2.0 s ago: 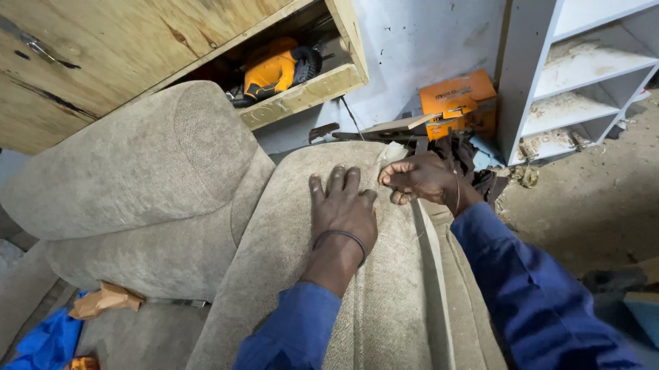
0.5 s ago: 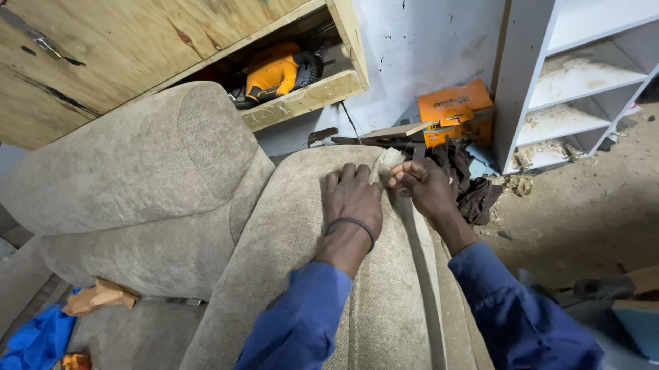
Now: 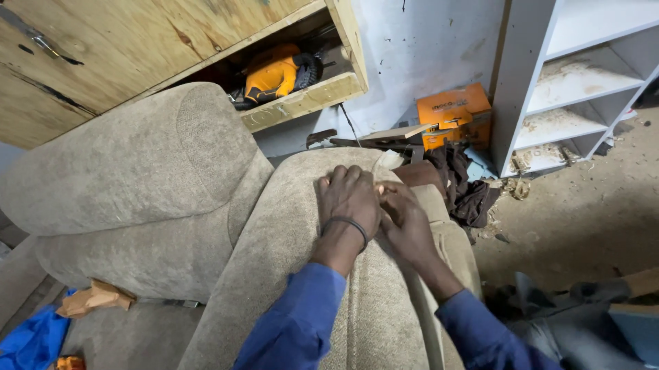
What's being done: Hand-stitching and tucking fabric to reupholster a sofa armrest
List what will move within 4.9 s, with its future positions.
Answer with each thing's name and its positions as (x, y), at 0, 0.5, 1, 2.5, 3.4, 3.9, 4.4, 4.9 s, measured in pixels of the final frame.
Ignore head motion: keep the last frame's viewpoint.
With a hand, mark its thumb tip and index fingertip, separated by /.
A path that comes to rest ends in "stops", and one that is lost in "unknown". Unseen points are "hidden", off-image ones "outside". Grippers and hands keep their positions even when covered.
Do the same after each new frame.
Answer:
curved upholstery needle with thread: (378, 189) (390, 185) (404, 180) (438, 190) (383, 186) (382, 189) stops
left hand: (381, 190)/(368, 189) (373, 173)/(368, 187) (386, 173)/(382, 195) (412, 248)/(407, 261) (428, 283)/(411, 293) (427, 280)/(410, 290) (426, 280)/(406, 291) (431, 292)/(410, 296)
right hand: (376, 211)/(370, 198) (382, 204)/(370, 206) (425, 183)/(413, 185) (437, 197)/(432, 193) (393, 176)/(387, 180) stops

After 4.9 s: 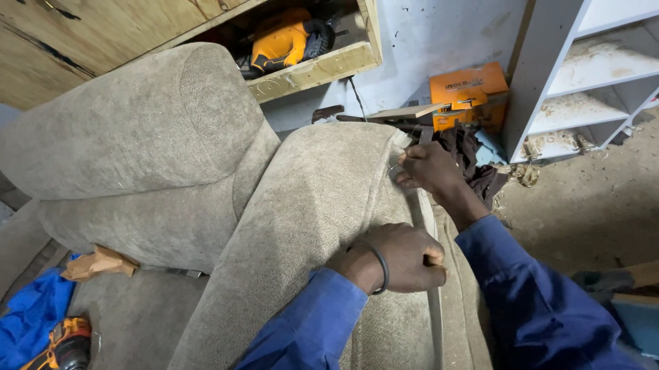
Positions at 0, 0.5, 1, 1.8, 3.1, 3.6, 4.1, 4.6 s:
curved upholstery needle with thread: (391, 171) (393, 170) (393, 172) (393, 174) (390, 163) (377, 186) (423, 165) hidden
left hand: (442, 275)/(419, 278) (447, 282)/(423, 282) (454, 285)/(425, 283) (365, 191)/(369, 178) (376, 193)/(374, 181) (372, 192)/(373, 180) (385, 202)/(391, 186) (389, 171)/(363, 186)
right hand: (403, 159)/(399, 162) (399, 159)/(396, 165) (403, 162)/(399, 163) (400, 160)/(398, 154) (391, 158)/(397, 141) (377, 190)/(378, 188) (442, 172)/(429, 180) (499, 221)/(505, 225)

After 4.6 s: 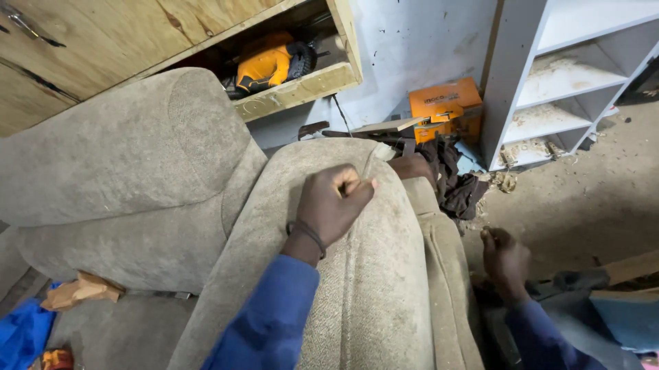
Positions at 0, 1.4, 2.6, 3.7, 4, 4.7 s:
curved upholstery needle with thread: hidden hidden hidden (430, 188) (374, 195) (376, 186)
left hand: (374, 184)/(350, 199) (421, 273)/(424, 248) (459, 320)/(431, 311) (387, 254)/(385, 256) (384, 258)/(394, 261) (385, 256)/(388, 261)
right hand: (482, 228)/(488, 231) (448, 166)/(432, 173) (384, 224)/(379, 219) (441, 191)/(435, 182) (382, 189)/(381, 195) (392, 180)/(387, 185)

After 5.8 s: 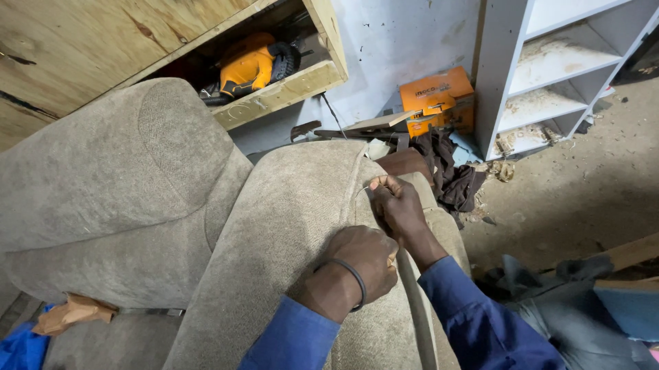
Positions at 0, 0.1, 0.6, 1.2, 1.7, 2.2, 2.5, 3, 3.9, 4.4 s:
curved upholstery needle with thread: (361, 190) (362, 189) (362, 190) (365, 190) (365, 192) (360, 190) (361, 188) (360, 192) (354, 203) (352, 200)
left hand: (394, 268)/(385, 265) (394, 268)/(384, 266) (392, 263)/(381, 267) (395, 266)/(382, 269) (392, 265)/(382, 270) (397, 269)/(387, 270) (399, 268)/(388, 268) (344, 216)/(343, 195) (349, 228)/(349, 202) (351, 216)/(349, 197)
right hand: (372, 184)/(371, 193) (371, 182)/(367, 192) (372, 187)/(366, 190) (376, 187)/(372, 189) (369, 189)/(364, 193) (358, 188)/(364, 189) (362, 187)/(364, 187) (368, 201)/(370, 195) (356, 228)/(356, 206) (349, 211)/(347, 202)

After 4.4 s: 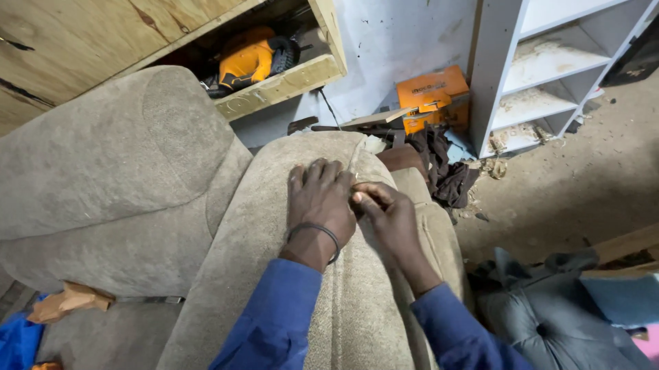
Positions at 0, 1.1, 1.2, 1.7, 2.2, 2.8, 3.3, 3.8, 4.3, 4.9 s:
curved upholstery needle with thread: (354, 188) hidden hidden hidden hidden (427, 187) (367, 189) (359, 182) (362, 185) (368, 186)
left hand: (353, 203)/(351, 186) (391, 228)/(373, 230) (396, 216)/(369, 223) (438, 290)/(419, 290) (402, 188)/(416, 188) (392, 235)/(378, 239) (401, 256)/(388, 258) stops
right hand: (351, 198)/(350, 190) (460, 184)/(457, 183) (465, 200)/(461, 206) (413, 196)/(400, 207) (393, 225)/(388, 227) (441, 186)/(430, 184) (382, 179)/(375, 184) (372, 168)/(369, 172) (373, 182)/(369, 191) (371, 182)/(369, 186)

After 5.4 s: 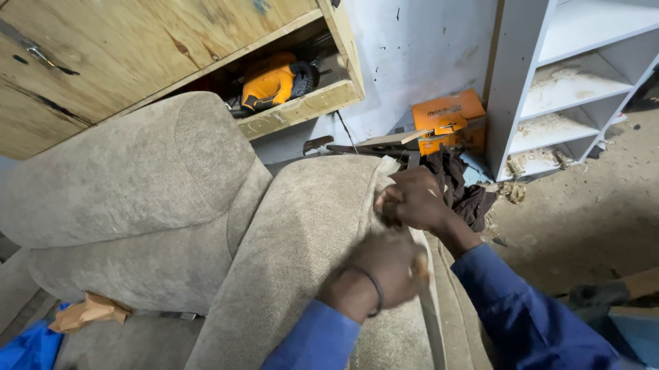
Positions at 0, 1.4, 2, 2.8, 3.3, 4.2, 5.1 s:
curved upholstery needle with thread: (377, 210) (380, 204) (389, 201) stops
left hand: (423, 266)/(420, 269) (362, 225)/(369, 221) stops
right hand: (378, 216)/(383, 217) (388, 199)/(391, 203) (399, 195)/(399, 202) (393, 195)/(394, 203) (394, 195)/(396, 203) (394, 195)/(395, 204) (399, 197)/(401, 203)

